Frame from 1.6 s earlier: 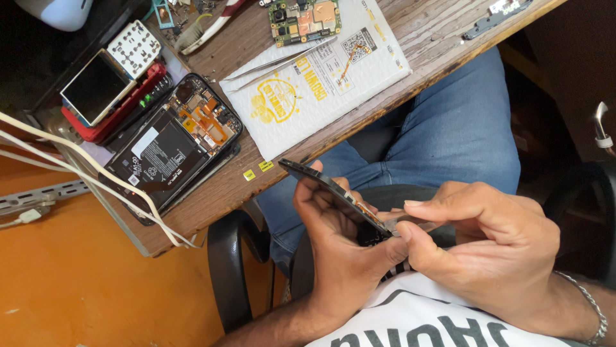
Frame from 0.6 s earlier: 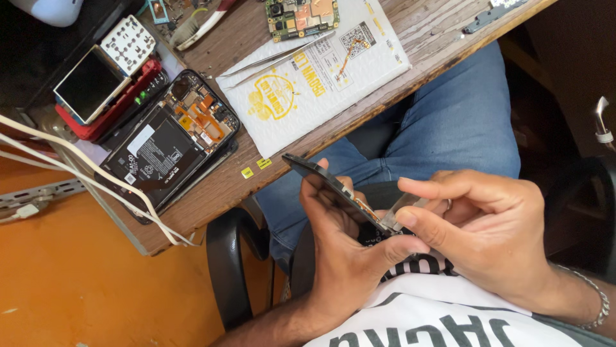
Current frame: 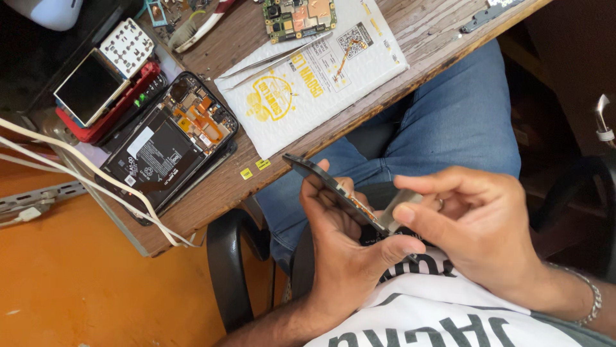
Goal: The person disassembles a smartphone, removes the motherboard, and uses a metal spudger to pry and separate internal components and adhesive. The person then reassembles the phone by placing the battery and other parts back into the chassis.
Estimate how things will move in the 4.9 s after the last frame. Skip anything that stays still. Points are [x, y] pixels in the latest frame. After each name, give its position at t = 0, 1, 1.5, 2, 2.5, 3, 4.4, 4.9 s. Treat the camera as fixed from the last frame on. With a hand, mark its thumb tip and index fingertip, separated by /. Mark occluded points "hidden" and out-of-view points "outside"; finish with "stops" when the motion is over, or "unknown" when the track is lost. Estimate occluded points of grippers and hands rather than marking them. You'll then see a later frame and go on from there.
black smartphone chassis with silver battery: [336, 195] [330, 202] [330, 200] [328, 199] [322, 210] [322, 203] [393, 245] [369, 256]
thin flat metal pry tool: [397, 211] [399, 214] [401, 218] [402, 218] [403, 223] [393, 215] [441, 251] [402, 249]
left hand: [410, 248]/[328, 170] [419, 243]/[327, 174] [415, 251]/[324, 171] [414, 248]/[320, 170] [415, 240]/[312, 180] [412, 242]/[318, 175] [385, 277]/[411, 218] [380, 269]/[416, 270]
right hand: [408, 211]/[402, 186] [411, 216]/[403, 193] [414, 222]/[417, 195] [410, 223]/[415, 198] [412, 227]/[418, 208] [407, 220]/[403, 196] [448, 237]/[445, 230] [415, 243]/[404, 233]

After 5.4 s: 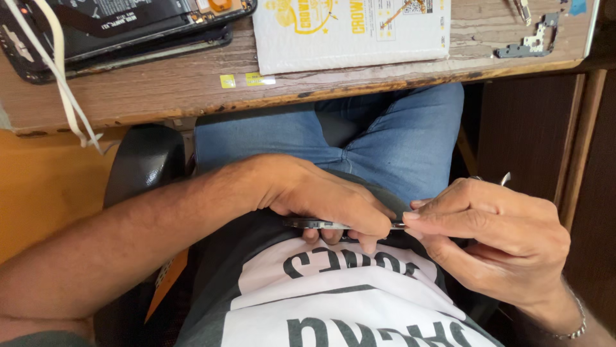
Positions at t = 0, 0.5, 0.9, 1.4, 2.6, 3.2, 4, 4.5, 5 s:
black smartphone chassis with silver battery: [348, 225] [348, 222] [355, 232] [379, 230] [378, 232] [381, 225] [378, 232] [379, 237] [379, 231]
thin flat metal pry tool: [405, 226] [406, 232] [406, 237] [401, 249] [399, 248] [401, 240] [401, 250] [398, 252] [398, 246]
left hand: [380, 241]/[355, 249] [382, 233]/[349, 238] [379, 239]/[368, 252] [383, 258]/[362, 249] [371, 261]/[374, 208] [381, 249]/[379, 213] [373, 260]/[369, 238] [372, 272]/[375, 216] [369, 265]/[375, 219]
right hand: [414, 226]/[416, 211] [413, 225]/[411, 212] [408, 243]/[426, 227] [403, 268]/[412, 243] [411, 267]/[412, 246] [407, 272]/[405, 246] [418, 276]/[411, 251] [426, 275]/[408, 246] [414, 267]/[405, 240]

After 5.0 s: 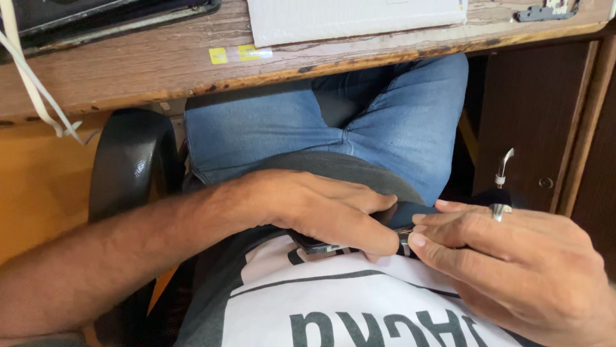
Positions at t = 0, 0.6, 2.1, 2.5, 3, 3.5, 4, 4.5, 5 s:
black smartphone chassis with silver battery: [381, 221] [383, 215] [373, 211] [383, 210] [383, 211] [383, 211] [376, 217] stops
thin flat metal pry tool: [405, 240] [406, 234] [408, 218] [411, 225] [413, 223] [410, 223] [410, 219] [410, 212] [443, 218]
left hand: [373, 259]/[376, 207] [385, 242]/[384, 207] [384, 223]/[390, 232] [387, 238]/[382, 209] [380, 238]/[377, 209] [384, 241]/[379, 208] [387, 232]/[387, 243] [397, 217]/[363, 232] [407, 204]/[364, 231]
right hand: [423, 262]/[414, 233] [430, 274]/[416, 238] [414, 246]/[419, 227] [422, 242]/[428, 221] [438, 227]/[437, 211] [439, 230]/[428, 213] [416, 248]/[419, 225] [403, 233]/[416, 218] [426, 241]/[431, 223]

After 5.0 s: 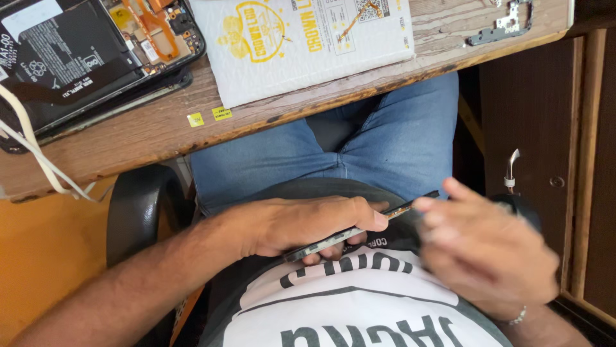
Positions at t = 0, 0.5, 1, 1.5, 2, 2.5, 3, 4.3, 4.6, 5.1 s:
black smartphone chassis with silver battery: [360, 227] [357, 232] [401, 207] [410, 203] [404, 202] [397, 200] [378, 245] [392, 230] stops
thin flat metal pry tool: [424, 224] [421, 206] [456, 193] [469, 190] [459, 192] [524, 201] [441, 245] [418, 245] [417, 244] [416, 238]
left hand: [384, 217]/[351, 245] [379, 220]/[380, 251] [412, 240]/[393, 147] [422, 245]/[388, 137] [417, 245]/[381, 131] [410, 241]/[377, 133] [382, 262]/[392, 216] [393, 254]/[364, 194] [397, 254]/[363, 192] [392, 253]/[360, 198]
right hand: [410, 248]/[413, 230] [391, 232]/[401, 208] [418, 202]/[439, 196] [431, 203]/[453, 197] [415, 206]/[440, 195] [481, 194]/[491, 194] [441, 235]/[450, 219] [414, 261]/[434, 245] [428, 247]/[434, 241] [429, 231]/[427, 229]

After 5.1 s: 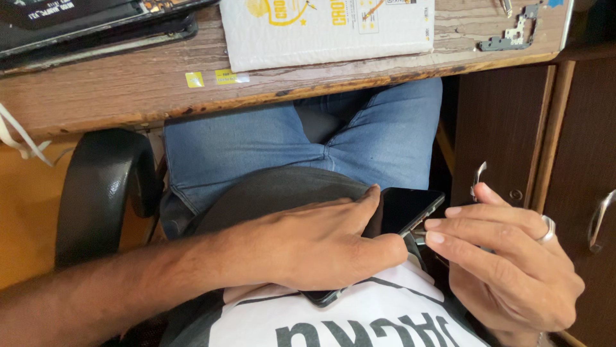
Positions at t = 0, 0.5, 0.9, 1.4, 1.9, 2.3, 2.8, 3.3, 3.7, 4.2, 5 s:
black smartphone chassis with silver battery: [387, 228] [381, 220] [368, 232] [366, 234] [367, 235] [367, 237] [365, 237] [362, 232] [351, 240] [350, 240] [345, 233]
thin flat metal pry tool: [419, 237] [412, 227] [405, 223] [408, 216] [409, 216] [409, 212] [413, 213] [495, 171] [443, 190] [432, 180] [447, 187]
left hand: [392, 250]/[353, 194] [389, 244]/[354, 243] [388, 225]/[362, 254] [384, 220]/[382, 253] [385, 226]/[376, 252] [387, 227]/[390, 248] [385, 225]/[372, 250] [388, 224]/[359, 249] [386, 229]/[355, 250] [386, 225]/[358, 249] [379, 219]/[356, 248]
right hand: [430, 231]/[434, 228] [427, 214]/[425, 207] [412, 225]/[413, 213] [406, 241]/[413, 221] [389, 226]/[415, 224] [385, 223]/[413, 219] [391, 217]/[419, 222] [483, 191]/[463, 177] [416, 231]/[420, 206] [420, 230]/[423, 209] [415, 218]/[424, 196]

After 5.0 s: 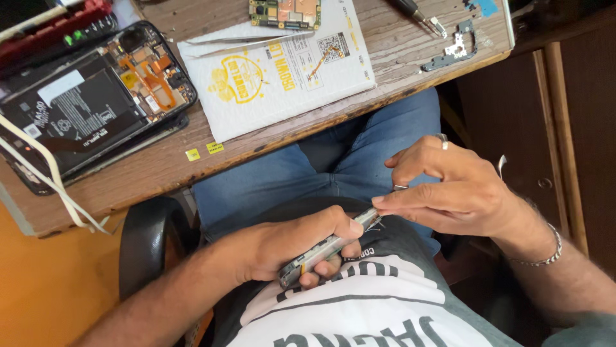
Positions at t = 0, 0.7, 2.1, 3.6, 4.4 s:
left hand: [356, 226]/[347, 255] [350, 216]/[354, 236] [344, 221]/[366, 234] [343, 215]/[372, 235] [345, 221]/[366, 238]
right hand: [383, 219]/[379, 201] [380, 205]/[388, 195] [378, 216]/[388, 202] [381, 210]/[383, 201] [372, 211]/[384, 203]

